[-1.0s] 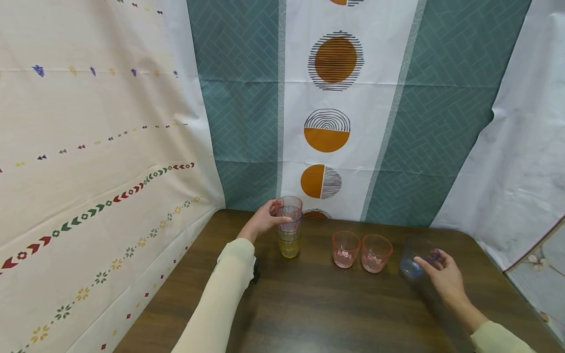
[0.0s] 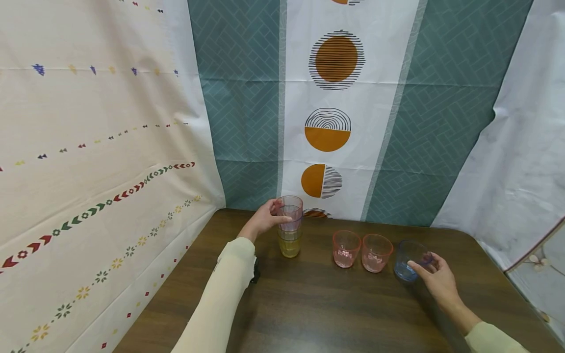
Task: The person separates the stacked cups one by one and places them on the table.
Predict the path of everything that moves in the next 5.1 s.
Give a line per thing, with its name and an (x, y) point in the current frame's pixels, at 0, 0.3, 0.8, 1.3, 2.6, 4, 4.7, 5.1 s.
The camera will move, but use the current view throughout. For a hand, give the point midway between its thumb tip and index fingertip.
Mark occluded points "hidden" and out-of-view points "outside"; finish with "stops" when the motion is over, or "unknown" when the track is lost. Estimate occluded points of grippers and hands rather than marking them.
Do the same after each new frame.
right hand: (420, 258) (417, 257) (415, 257) (420, 257) (398, 230) (331, 224) (311, 215) (300, 211)

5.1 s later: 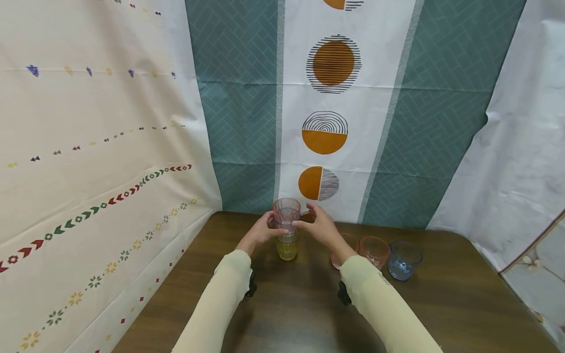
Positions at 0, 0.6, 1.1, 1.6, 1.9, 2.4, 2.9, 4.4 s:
clear pink plastic cup: (287, 213) (287, 213) (287, 213) (287, 209) (288, 207) (295, 206) (301, 210) (334, 249)
right hand: (297, 213) (289, 209) (288, 209) (290, 204) (292, 199) (300, 199) (304, 203) (336, 242)

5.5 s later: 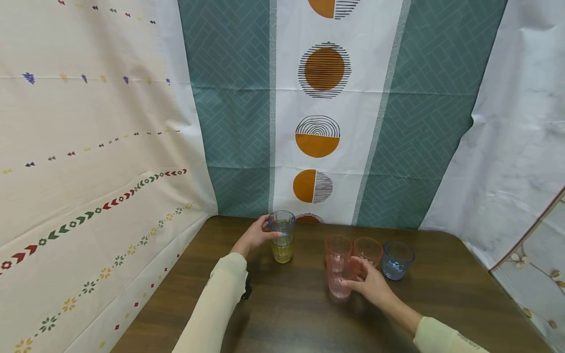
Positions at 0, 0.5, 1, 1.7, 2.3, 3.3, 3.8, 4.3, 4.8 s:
right hand: (344, 270) (345, 272) (345, 272) (347, 272) (351, 259) (322, 232) (298, 218) (287, 216) (288, 218)

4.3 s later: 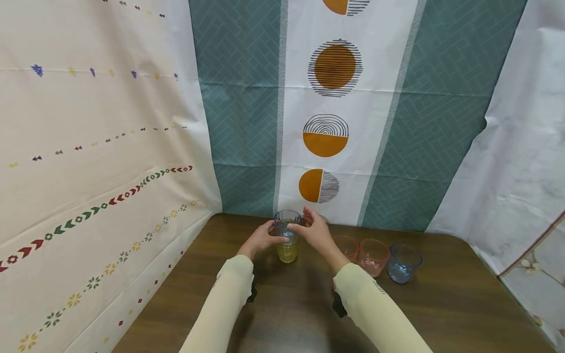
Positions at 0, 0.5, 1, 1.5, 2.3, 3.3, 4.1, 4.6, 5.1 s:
clear blue plastic cup: (287, 227) (287, 226) (288, 226) (287, 226) (288, 221) (292, 220) (303, 226) (317, 230) (334, 241)
right hand: (294, 216) (295, 218) (290, 219) (289, 220) (290, 215) (295, 211) (306, 218) (321, 224) (339, 234)

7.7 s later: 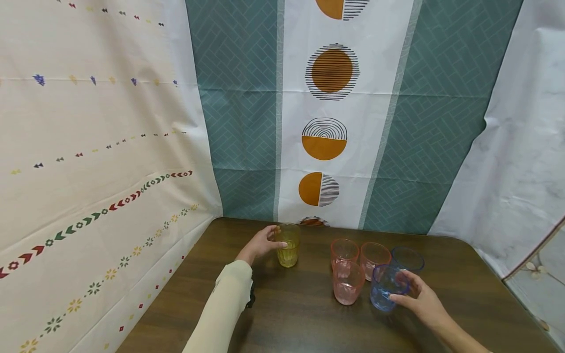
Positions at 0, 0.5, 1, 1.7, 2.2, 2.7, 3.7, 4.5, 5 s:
right hand: (395, 284) (391, 283) (387, 283) (388, 283) (393, 279) (389, 265) (331, 244) (299, 231) (294, 234)

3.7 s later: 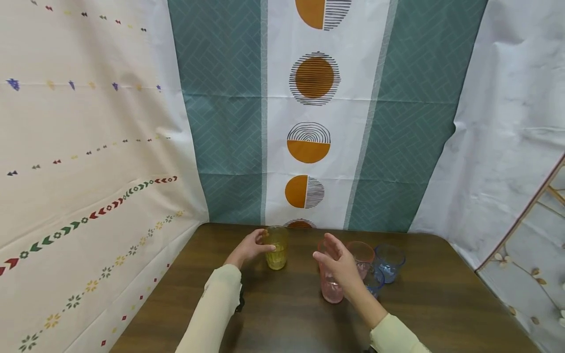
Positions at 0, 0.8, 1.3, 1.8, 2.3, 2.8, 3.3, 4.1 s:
clear yellow plastic cup: (275, 244) (275, 244) (275, 244) (276, 243) (276, 243) (276, 242) (276, 236) (275, 232)
right hand: (318, 244) (287, 232) (282, 236) (281, 236) (277, 235) (278, 236) (278, 231) (276, 224)

